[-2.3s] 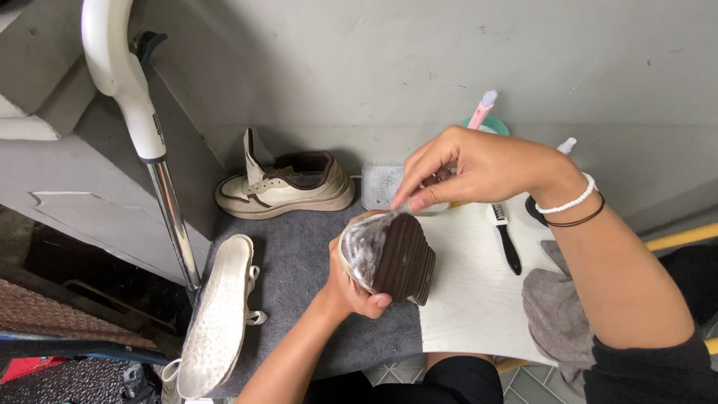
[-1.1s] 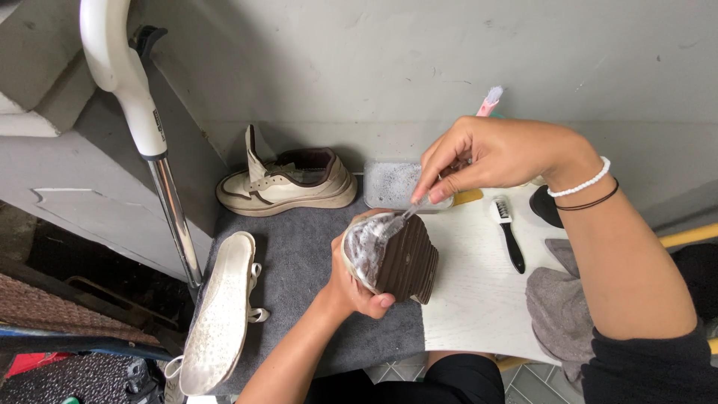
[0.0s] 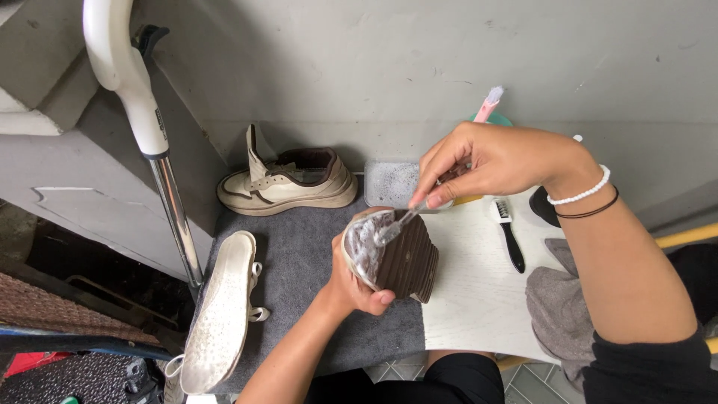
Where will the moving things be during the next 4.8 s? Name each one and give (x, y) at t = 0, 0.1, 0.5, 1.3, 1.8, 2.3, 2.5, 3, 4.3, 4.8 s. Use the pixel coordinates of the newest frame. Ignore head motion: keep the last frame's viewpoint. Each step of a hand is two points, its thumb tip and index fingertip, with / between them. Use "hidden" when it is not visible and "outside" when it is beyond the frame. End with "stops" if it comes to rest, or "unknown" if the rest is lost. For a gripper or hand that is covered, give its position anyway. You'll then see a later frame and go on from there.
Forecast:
clear toothbrush: (414, 211) (410, 205) (407, 206) (402, 211) (410, 217) (410, 212) (420, 206) (426, 235) (428, 256) (417, 271)
right hand: (428, 208)/(415, 213) (423, 203)/(410, 211) (421, 202)/(407, 213) (415, 209)/(396, 218) (418, 215)/(400, 230) (421, 209)/(407, 223) (432, 205)/(414, 208) (446, 228)/(422, 231) (437, 268)/(427, 250) (430, 278)/(418, 260)

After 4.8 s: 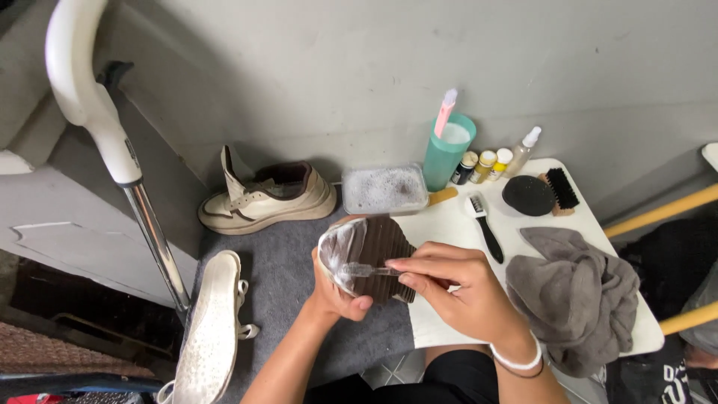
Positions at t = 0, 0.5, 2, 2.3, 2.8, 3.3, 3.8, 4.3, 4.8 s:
beige sneaker with brown sole: (368, 256) (364, 264) (375, 301) (378, 307) (379, 308) (370, 282) (352, 265) (365, 285) (369, 288)
clear toothbrush: (389, 272) (403, 252) (485, 370) (468, 345) (471, 313) (454, 303) (439, 306) (466, 314) (455, 323)
left hand: (370, 297)/(366, 223) (366, 301)/(359, 226) (401, 344)/(357, 261) (409, 351)/(372, 271) (429, 344)/(389, 267) (403, 320)/(378, 270) (392, 298)/(371, 254) (391, 322)/(379, 256) (380, 334)/(385, 253)
right hand: (402, 277)/(388, 261) (415, 266)/(404, 252) (486, 376)/(480, 359) (469, 355)/(463, 336) (483, 323)/(469, 305) (468, 318)/(454, 298) (453, 314)/(438, 301) (476, 319)/(459, 307) (473, 321)/(452, 319)

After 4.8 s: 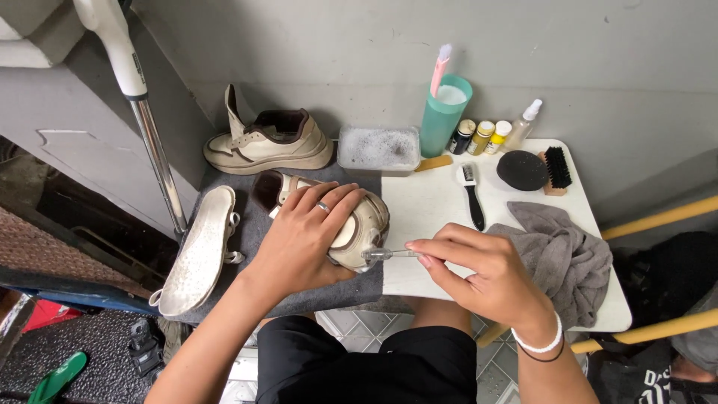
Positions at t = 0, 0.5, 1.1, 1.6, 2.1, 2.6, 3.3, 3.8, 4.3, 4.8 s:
beige sneaker with brown sole: (343, 224) (344, 224) (338, 222) (322, 207) (304, 198) (289, 202) (282, 211) (281, 213) (269, 210) (281, 213)
clear toothbrush: (408, 254) (399, 259) (403, 205) (368, 224) (352, 205) (419, 181) (427, 179) (426, 183) (424, 194) (406, 185)
left hand: (350, 269)/(361, 192) (346, 269)/(353, 192) (335, 267)/(353, 184) (325, 256)/(337, 172) (316, 239)/(314, 162) (308, 239)/(296, 167) (303, 244)/(285, 174) (304, 247)/(283, 174) (295, 243)/(266, 178) (309, 252)/(287, 173)
right hand: (425, 254)/(405, 249) (419, 257)/(402, 252) (412, 209)/(398, 203) (383, 221)/(364, 220) (359, 227)/(349, 217) (423, 193)/(419, 178) (430, 196)/(430, 178) (433, 200)/(429, 183) (426, 210)/(426, 192) (409, 199)/(407, 182)

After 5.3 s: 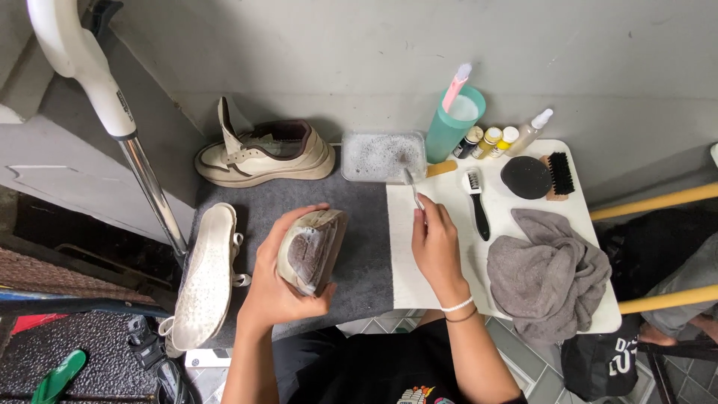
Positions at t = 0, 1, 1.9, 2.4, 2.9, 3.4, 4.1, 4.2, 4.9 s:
beige sneaker with brown sole: (312, 250) (310, 257) (307, 250) (304, 252) (299, 248) (297, 245) (295, 244) (295, 244) (303, 255)
clear toothbrush: (416, 198) (424, 159) (345, 246) (349, 239) (340, 257) (345, 233) (341, 239) (343, 235) (347, 242)
left hand: (338, 290)/(315, 205) (329, 292)/(317, 216) (325, 284)/(313, 208) (323, 284)/(311, 208) (318, 282)/(305, 208) (323, 279)/(299, 200) (320, 279)/(297, 199) (319, 278)/(296, 199) (324, 288)/(313, 211)
right hand: (420, 212)/(419, 197) (437, 169)/(425, 160) (364, 256)/(346, 239) (364, 251)/(350, 232) (352, 266)/(339, 250) (354, 246)/(342, 245) (347, 250)/(335, 249) (352, 248)/(339, 240) (360, 260)/(346, 239)

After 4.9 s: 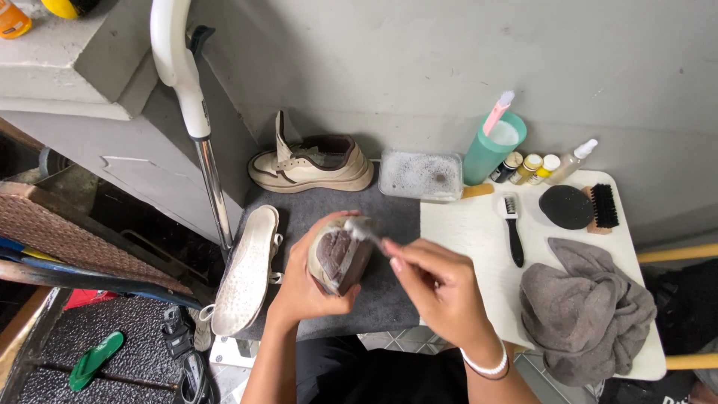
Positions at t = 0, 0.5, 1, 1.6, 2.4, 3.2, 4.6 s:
clear toothbrush: (383, 247) (379, 260) (388, 243) (381, 244) (370, 241) (368, 253) (371, 262)
left hand: (356, 288)/(353, 216) (356, 290)/(352, 218) (352, 284)/(344, 213) (352, 286)/(349, 216) (362, 285)/(350, 206) (358, 276)/(339, 203) (361, 278)/(342, 203)
right hand: (393, 265)/(382, 244) (392, 277)/(379, 256) (394, 259)/(385, 240) (392, 259)/(381, 238) (389, 243)/(371, 250) (381, 261)/(370, 255) (380, 267)/(367, 260)

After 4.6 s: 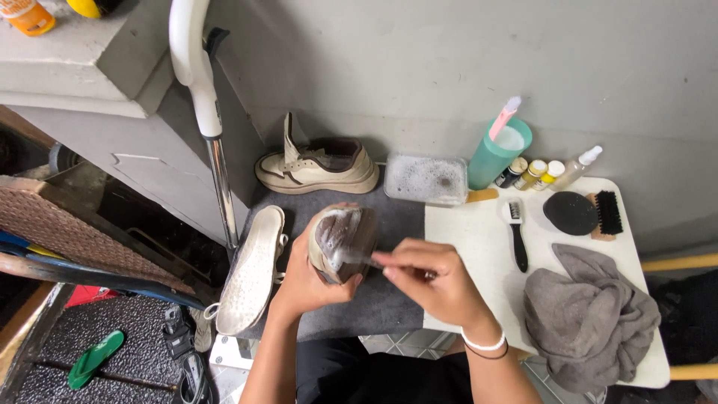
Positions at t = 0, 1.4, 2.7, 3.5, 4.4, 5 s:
beige sneaker with brown sole: (343, 242) (353, 249) (351, 252) (348, 254) (338, 255) (339, 258)
clear toothbrush: (376, 263) (388, 256) (394, 242) (387, 262) (388, 248) (385, 255)
left hand: (365, 278)/(348, 203) (377, 286)/(359, 208) (376, 287)/(357, 211) (365, 288)/(356, 217) (354, 287)/(345, 216) (357, 293)/(348, 219)
right hand: (384, 268)/(373, 260) (403, 259)/(384, 247) (415, 251)/(393, 236) (403, 270)/(389, 255) (398, 259)/(389, 240) (395, 270)/(386, 249)

